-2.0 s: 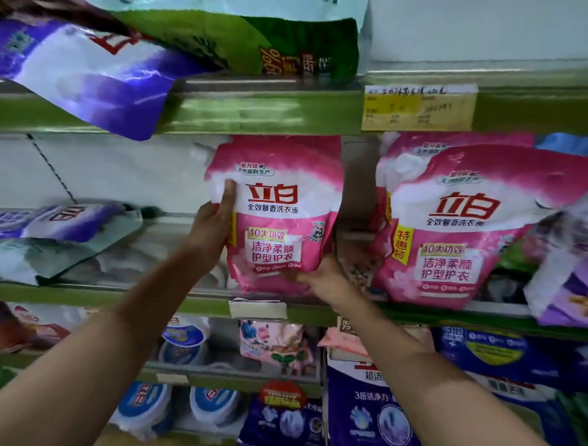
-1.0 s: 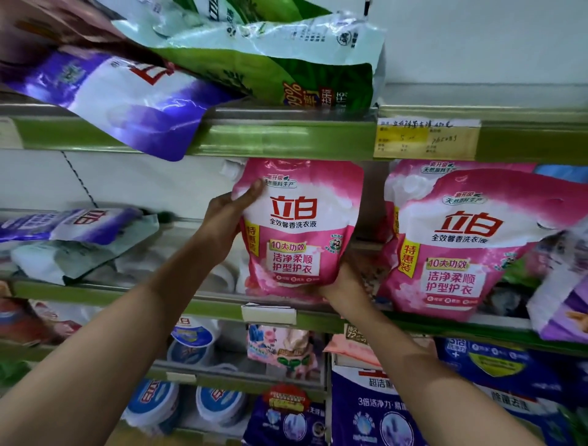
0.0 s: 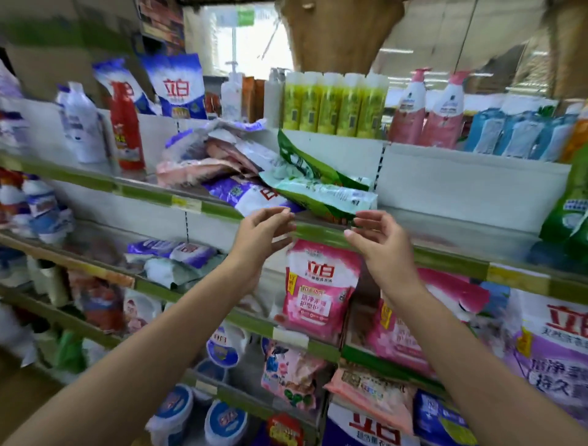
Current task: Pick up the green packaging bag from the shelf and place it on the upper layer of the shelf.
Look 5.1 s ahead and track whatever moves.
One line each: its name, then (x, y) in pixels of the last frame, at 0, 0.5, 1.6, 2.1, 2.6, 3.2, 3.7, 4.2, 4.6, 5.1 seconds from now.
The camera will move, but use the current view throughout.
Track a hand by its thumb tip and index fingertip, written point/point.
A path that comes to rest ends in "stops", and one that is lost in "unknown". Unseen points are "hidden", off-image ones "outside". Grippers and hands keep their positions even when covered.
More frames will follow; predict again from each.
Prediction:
green detergent pouch with deer: (317, 167) (313, 168) (359, 157) (356, 161) (416, 177) (410, 170) (413, 174) (414, 176) (457, 179) (492, 186)
left hand: (288, 214)/(292, 213) (283, 143)/(285, 142) (349, 129)/(339, 132) (349, 131)/(342, 130) (407, 141)/(402, 139) (403, 161)/(403, 164) (409, 124)/(412, 132) (414, 147)/(416, 146) (456, 152)/(457, 147) (497, 155)/(497, 152)
right hand: (345, 230)/(354, 215) (331, 166)/(343, 158) (379, 152)/(371, 156) (371, 196)/(369, 187) (422, 209)/(417, 200) (438, 221)/(444, 210) (421, 214)/(418, 203) (425, 217)/(420, 203) (465, 221)/(465, 207) (508, 223)/(518, 211)

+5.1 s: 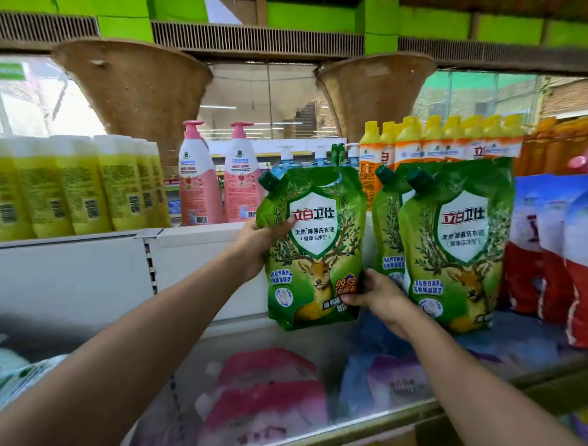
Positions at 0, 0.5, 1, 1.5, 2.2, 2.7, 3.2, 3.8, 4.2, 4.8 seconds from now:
green detergent pouch with deer: (313, 246) (316, 247) (313, 250) (321, 249) (426, 283) (546, 267) (548, 267) (540, 270) (572, 281) (450, 305)
left hand: (296, 223)/(295, 219) (276, 235)/(268, 231) (273, 249)/(259, 242) (283, 228)/(284, 232) (367, 244)/(364, 254) (477, 232)/(462, 247) (477, 187)/(472, 208) (435, 248)/(413, 253) (339, 371)/(349, 368) outside
right hand: (339, 303)/(344, 281) (345, 302)/(350, 267) (307, 319)/(342, 280) (323, 316)/(330, 282) (433, 362)/(418, 310) (557, 347)/(500, 294) (541, 343)/(504, 292) (541, 342)/(531, 278) (513, 365)/(565, 314) outside/(134, 399)

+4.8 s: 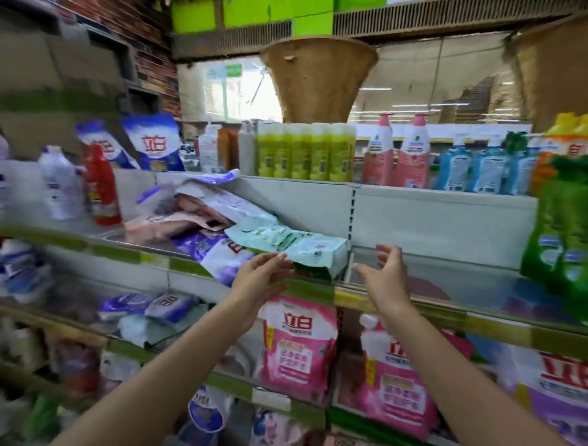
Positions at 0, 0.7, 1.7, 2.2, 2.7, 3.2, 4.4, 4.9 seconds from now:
green detergent pouch with deer: (292, 246) (299, 251) (394, 224) (399, 213) (401, 217) (458, 219) (468, 217) (472, 214)
left hand: (285, 257)/(288, 258) (241, 238)/(248, 230) (368, 207)/(361, 195) (381, 193)/(381, 198) (388, 231)/(391, 223) (450, 228)/(451, 221) (454, 238)/(443, 231) (388, 228)/(388, 228)
right hand: (353, 263)/(373, 247) (278, 257)/(291, 224) (388, 231)/(382, 228) (401, 250)/(397, 237) (414, 265)/(414, 241) (470, 262)/(477, 241) (476, 272)/(503, 244) (431, 257)/(476, 232)

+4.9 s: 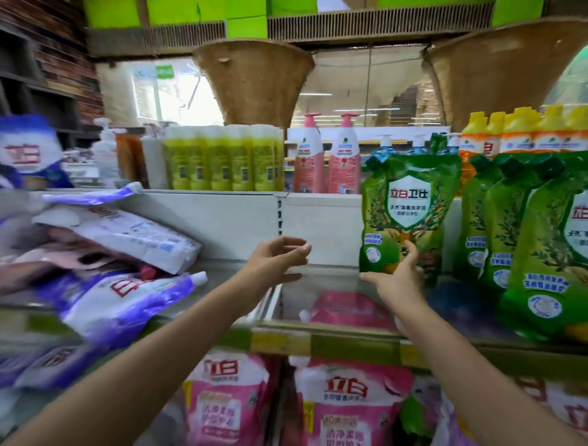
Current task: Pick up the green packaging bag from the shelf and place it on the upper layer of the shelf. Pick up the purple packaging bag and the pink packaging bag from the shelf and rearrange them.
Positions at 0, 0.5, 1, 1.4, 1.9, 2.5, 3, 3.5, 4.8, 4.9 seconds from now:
purple detergent pouch: (124, 237) (124, 237) (124, 237) (117, 232) (128, 226) (212, 217) (250, 220) (244, 215) (241, 210) (239, 209)
left hand: (308, 248)/(310, 247) (68, 438)/(89, 417) outside/(15, 353) (35, 287)/(43, 278) (25, 220)/(38, 227) (124, 216)/(126, 212) (218, 252)/(228, 234) (227, 247)/(233, 234) (169, 213)/(165, 203) (140, 198)/(138, 186)
right hand: (361, 274)/(406, 240) (191, 369)/(228, 319) (129, 323)/(155, 288) (127, 269)/(154, 245) (122, 237)/(129, 220) (225, 220)/(216, 222) (272, 208)/(258, 221) (270, 197)/(256, 211) (248, 208)/(264, 205) (218, 217)/(233, 211)

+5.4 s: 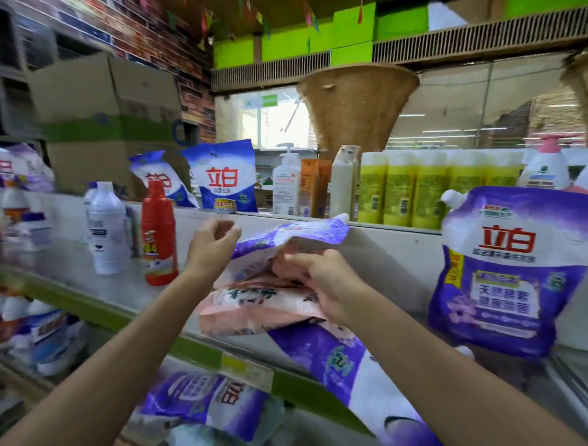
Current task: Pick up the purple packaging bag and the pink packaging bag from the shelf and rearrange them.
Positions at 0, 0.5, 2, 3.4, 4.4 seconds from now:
purple detergent pouch: (276, 246) (270, 243) (450, 215) (543, 284) (545, 282)
left hand: (238, 226)/(237, 223) (236, 248)/(231, 252) (417, 298)/(412, 271) (520, 296)/(497, 297) (338, 262)/(341, 253)
right hand: (280, 261)/(290, 261) (281, 230)/(280, 236) (469, 227)/(456, 214) outside/(574, 253) (490, 313)/(527, 299)

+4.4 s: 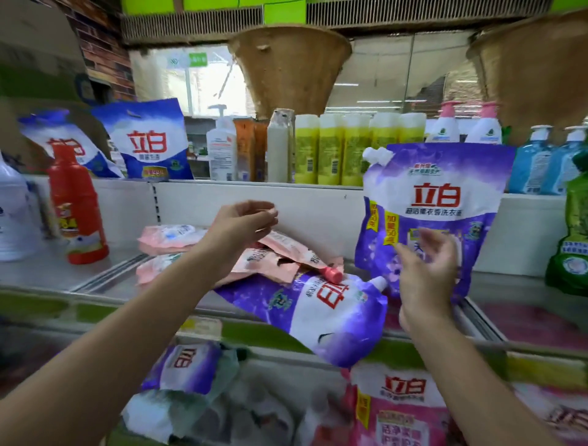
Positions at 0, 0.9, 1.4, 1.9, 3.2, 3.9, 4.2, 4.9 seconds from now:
pale pink floral pouch: (289, 248) (284, 218) (262, 141) (264, 186) (309, 392) outside (273, 379) (289, 328)
left hand: (275, 215)/(277, 208) (281, 213)/(273, 209) (245, 146)/(241, 155) (246, 233)/(242, 227) outside outside (255, 420)/(256, 400) (277, 363)/(276, 353)
right hand: (396, 245)/(421, 230) (313, 189)/(309, 189) (300, 177)/(315, 176) (285, 163)/(282, 159) (344, 378)/(347, 348) outside/(314, 428) (285, 349)/(307, 340) (298, 318)/(301, 320)

